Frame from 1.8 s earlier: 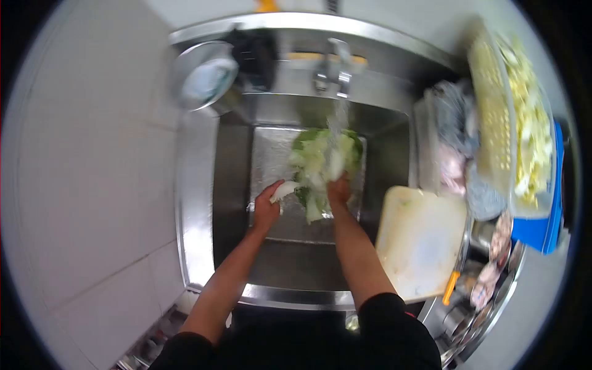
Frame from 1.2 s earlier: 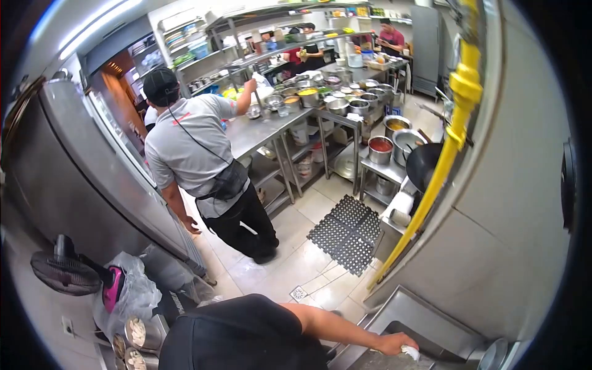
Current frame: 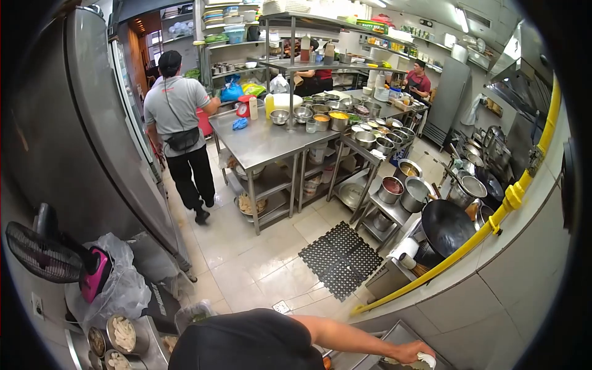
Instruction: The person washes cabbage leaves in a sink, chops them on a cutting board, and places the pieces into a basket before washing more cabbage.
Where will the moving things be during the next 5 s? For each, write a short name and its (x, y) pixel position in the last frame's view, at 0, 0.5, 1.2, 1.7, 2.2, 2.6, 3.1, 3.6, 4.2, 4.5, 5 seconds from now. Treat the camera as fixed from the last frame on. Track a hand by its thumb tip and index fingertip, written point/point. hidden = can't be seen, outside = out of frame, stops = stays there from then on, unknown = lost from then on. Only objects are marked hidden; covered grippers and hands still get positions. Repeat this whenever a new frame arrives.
bunch of napa cabbage leaves: (425, 360) (421, 353) (408, 322) (405, 302) (415, 315) outside outside outside outside outside outside
left hand: (421, 362)/(432, 358) (419, 349)/(431, 348) (406, 317)/(421, 313) (406, 297)/(418, 290) (421, 310)/(428, 304) outside outside outside outside outside outside
right hand: (404, 336)/(406, 333) (406, 335)/(409, 332) (408, 334)/(410, 332) (412, 337)/(414, 335) outside outside outside outside outside outside outside

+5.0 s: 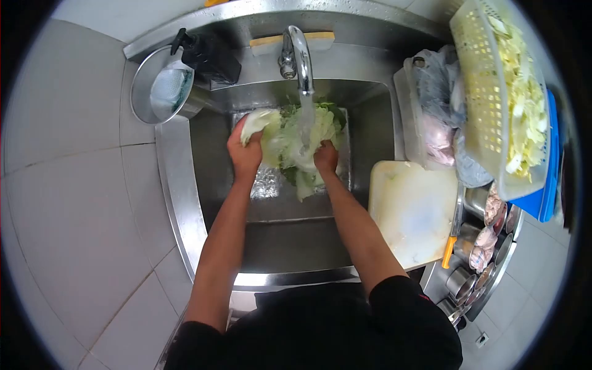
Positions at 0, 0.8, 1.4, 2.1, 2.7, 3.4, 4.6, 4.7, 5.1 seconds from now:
bunch of napa cabbage leaves: (265, 134) (252, 143) (313, 142) (250, 180) (262, 134) (269, 135) (230, 148) (245, 141) (313, 168)
left hand: (257, 122)/(252, 115) (243, 124)/(240, 117) (306, 114)/(310, 110) (243, 174)/(237, 160) (260, 113)/(254, 105) (262, 120)/(251, 110) (219, 131)/(209, 119) (236, 122)/(230, 111) (285, 116)/(303, 111)
right hand: (315, 144)/(321, 137) (289, 123)/(296, 115) (349, 140)/(347, 128) (308, 156)/(327, 153) (296, 140)/(300, 129) (319, 143)/(327, 138) (286, 116)/(292, 102) (269, 112)/(285, 108) (297, 111)/(313, 103)

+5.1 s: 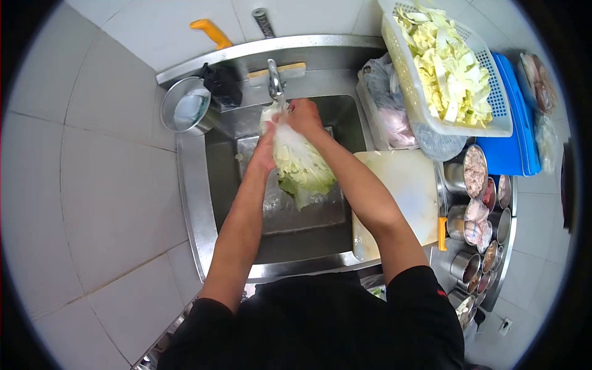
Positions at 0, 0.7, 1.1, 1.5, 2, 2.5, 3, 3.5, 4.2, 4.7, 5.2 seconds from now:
bunch of napa cabbage leaves: (296, 155) (302, 131) (252, 151) (242, 174) (292, 185) (294, 204) (281, 222) (290, 173) (286, 191) (289, 212) (292, 235)
chef's knife with orange handle: (442, 209) (442, 209) (442, 209) (442, 209) (442, 209) (442, 209) (437, 216) (424, 214) (402, 211) stops
left hand: (272, 117)/(285, 116) (297, 114)/(294, 117) (259, 154)/(244, 149) (246, 176)/(228, 172) (292, 163)/(284, 155) (300, 194)/(299, 177) (281, 212)/(279, 194) (283, 180)/(281, 160) (279, 203)/(279, 185) unknown
right hand: (280, 115)/(291, 110) (317, 155)/(319, 150) (279, 104)/(270, 95) (304, 127)/(298, 111) (300, 172)/(310, 157) (420, 211)/(432, 207) (430, 230)/(438, 224) (342, 243)/(356, 231) (334, 298)/(341, 289) unknown

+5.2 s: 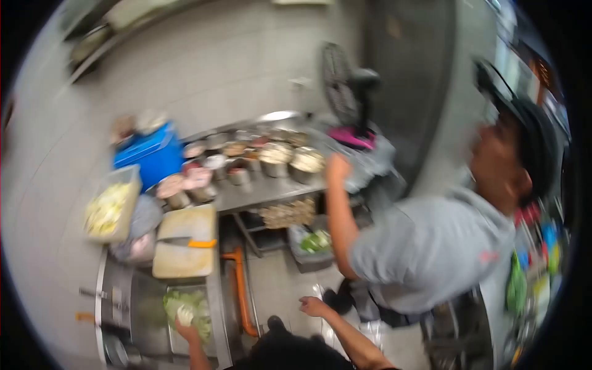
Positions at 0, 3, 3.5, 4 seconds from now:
bunch of napa cabbage leaves: (188, 317) hidden hidden (205, 322)

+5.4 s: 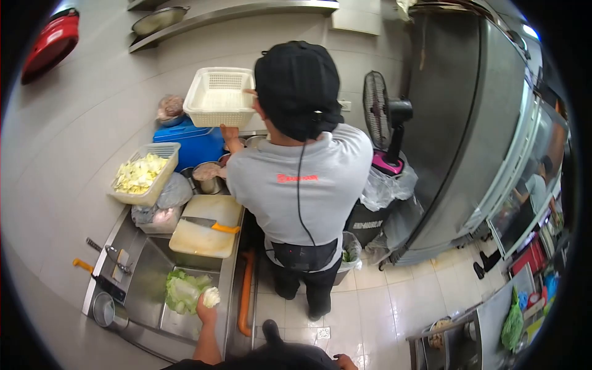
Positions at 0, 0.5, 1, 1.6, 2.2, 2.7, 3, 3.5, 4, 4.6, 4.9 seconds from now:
bunch of napa cabbage leaves: (210, 298) (208, 292) (207, 293) (210, 299) (212, 301) (209, 299) (208, 296) (204, 296) (195, 280) (198, 240) (200, 240)
left hand: (213, 299)/(207, 290) (218, 298)/(211, 290) (218, 298)/(211, 290) (214, 303)/(207, 292) (214, 303)/(205, 294) (219, 299)/(209, 290) (218, 302)/(211, 293) (214, 306)/(206, 298) (192, 275)/(183, 269) (193, 230)/(191, 230) (194, 231)/(193, 232)
right hand: (330, 359)/(334, 355) outside outside (325, 274)/(337, 257) (365, 358)/(367, 358) (349, 354)/(352, 353) outside/(349, 369) (352, 359)/(355, 357) (235, 267)/(233, 263) (219, 218)/(221, 215) (228, 221)/(229, 218)

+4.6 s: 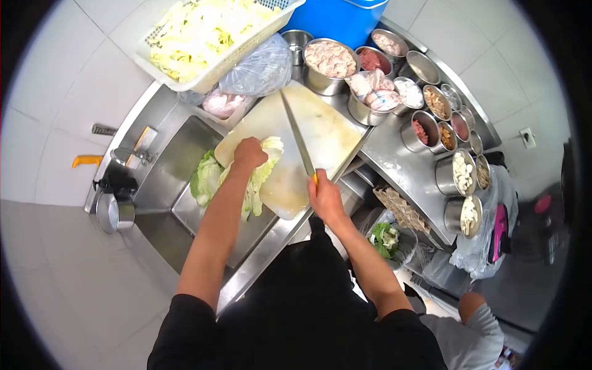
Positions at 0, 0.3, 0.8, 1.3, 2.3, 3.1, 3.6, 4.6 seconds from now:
bunch of napa cabbage leaves: (260, 172) (263, 176) (257, 178) (230, 186) (274, 162) (266, 162) (259, 166) (257, 168)
chef's knife with orange handle: (302, 146) (293, 173) (286, 158) (326, 126) (326, 126) (332, 145) (308, 166) (295, 171)
left hand: (260, 152)/(257, 147) (262, 157)/(259, 153) (261, 163)/(255, 151) (230, 181)/(222, 160) (287, 155)/(287, 136) (285, 156)/(282, 144) (284, 157)/(282, 143) (271, 162)/(274, 151)
right hand: (311, 180)/(317, 175) (320, 200)/(325, 193) (314, 176)/(316, 169) (298, 145)/(301, 126) (376, 214)/(380, 205) (346, 167)/(348, 160) (337, 187)/(335, 180) (321, 190)/(321, 186)

